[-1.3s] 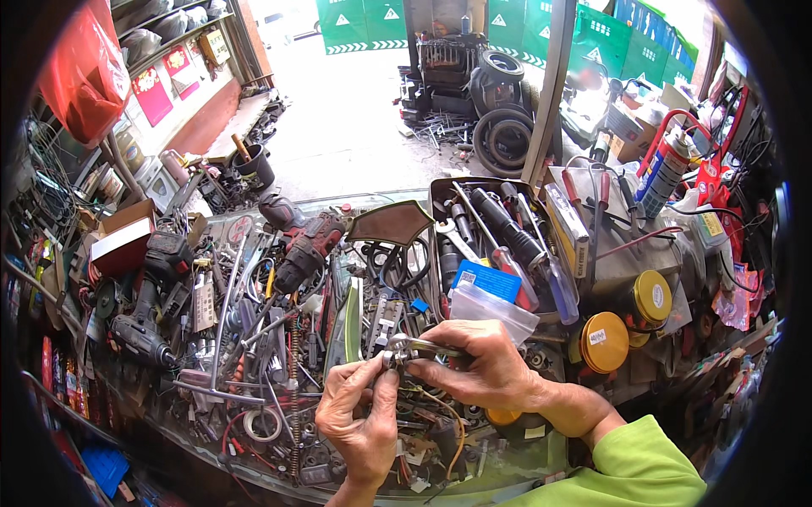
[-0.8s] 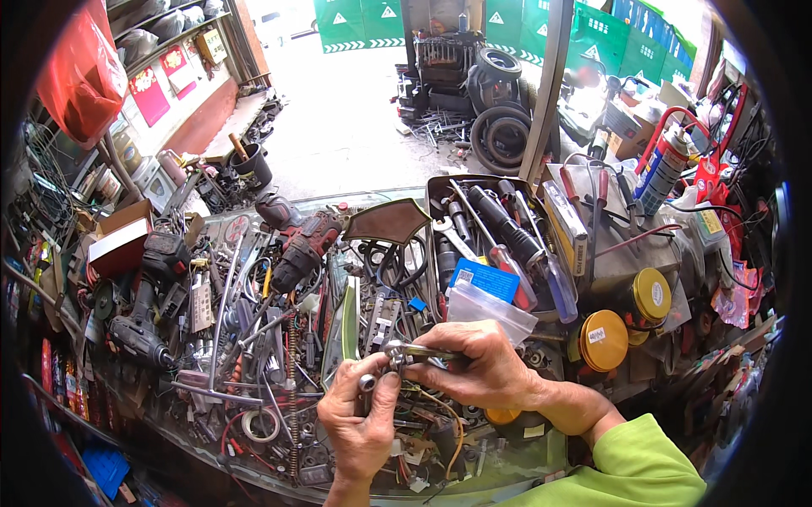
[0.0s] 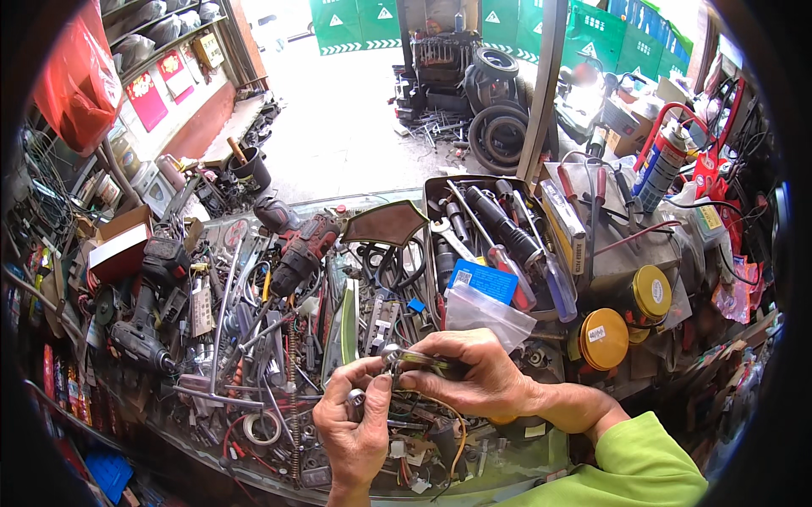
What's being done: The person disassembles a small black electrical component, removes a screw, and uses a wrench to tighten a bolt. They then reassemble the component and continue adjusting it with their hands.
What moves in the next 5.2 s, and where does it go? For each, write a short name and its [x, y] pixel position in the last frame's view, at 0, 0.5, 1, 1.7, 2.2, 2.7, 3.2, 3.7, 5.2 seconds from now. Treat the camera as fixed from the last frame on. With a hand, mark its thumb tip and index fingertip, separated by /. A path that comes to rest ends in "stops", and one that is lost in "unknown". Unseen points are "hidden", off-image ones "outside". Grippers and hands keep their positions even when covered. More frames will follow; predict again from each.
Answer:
metal ratchet wrench: [422, 360] [425, 364] [424, 364] [422, 359] [418, 358] [415, 357] [413, 358] [408, 360] [403, 350]
long chrome socket: [355, 404] [359, 399] [351, 417] [355, 404] [352, 404] [353, 410] [356, 416] [374, 418] [378, 403]
right hand: [407, 385]/[404, 363] [414, 388]/[409, 367] [407, 389]/[396, 369] [404, 377]/[394, 365] [402, 377]/[393, 363] [400, 378]/[394, 366] [400, 378]/[392, 368] [401, 383]/[388, 371] [391, 368]/[383, 363]

